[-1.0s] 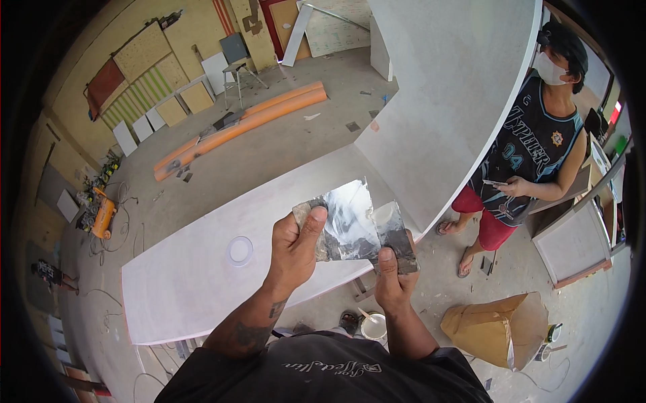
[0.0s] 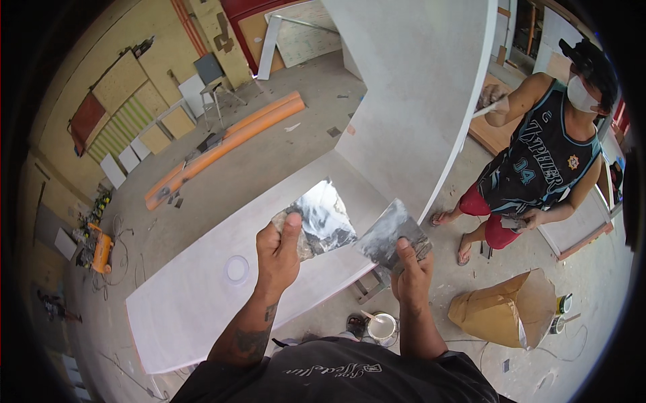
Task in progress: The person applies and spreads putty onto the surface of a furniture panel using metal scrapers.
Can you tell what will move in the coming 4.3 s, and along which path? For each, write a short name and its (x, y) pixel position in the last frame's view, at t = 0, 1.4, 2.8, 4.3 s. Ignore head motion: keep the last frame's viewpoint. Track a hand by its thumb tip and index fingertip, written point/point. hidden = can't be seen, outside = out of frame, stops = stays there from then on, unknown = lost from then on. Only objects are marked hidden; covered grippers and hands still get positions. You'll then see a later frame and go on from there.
shiny metal putty scraper: (316, 222) (310, 248) (328, 265) (321, 274)
dark metal putty scraper: (394, 237) (371, 267) (364, 278) (360, 279)
left hand: (294, 220)/(304, 228) (283, 244)/(295, 236) (338, 278)/(335, 273) (333, 286)/(327, 274)
right hand: (404, 243)/(392, 232) (377, 266)/(364, 262) (367, 279)/(361, 266) (361, 278)/(349, 274)

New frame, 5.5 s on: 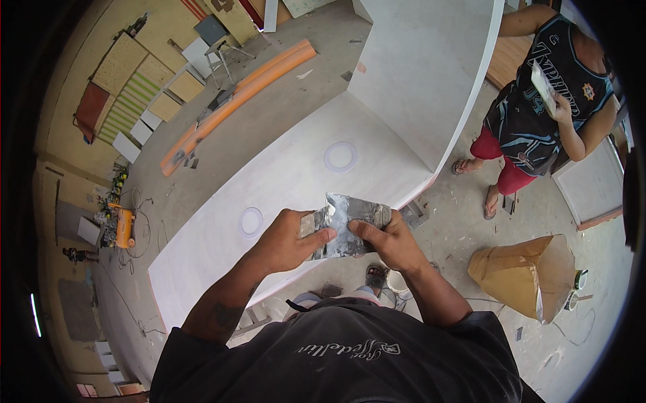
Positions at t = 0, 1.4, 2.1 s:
shiny metal putty scraper: (317, 230) (375, 211) (366, 208)
dark metal putty scraper: (356, 224) (416, 234) (400, 231)
left hand: (335, 231)/(328, 227) (375, 209)/(380, 207) (370, 209)/(370, 211)
right hand: (354, 224)/(347, 222) (401, 244)/(405, 222) (391, 235)/(389, 221)

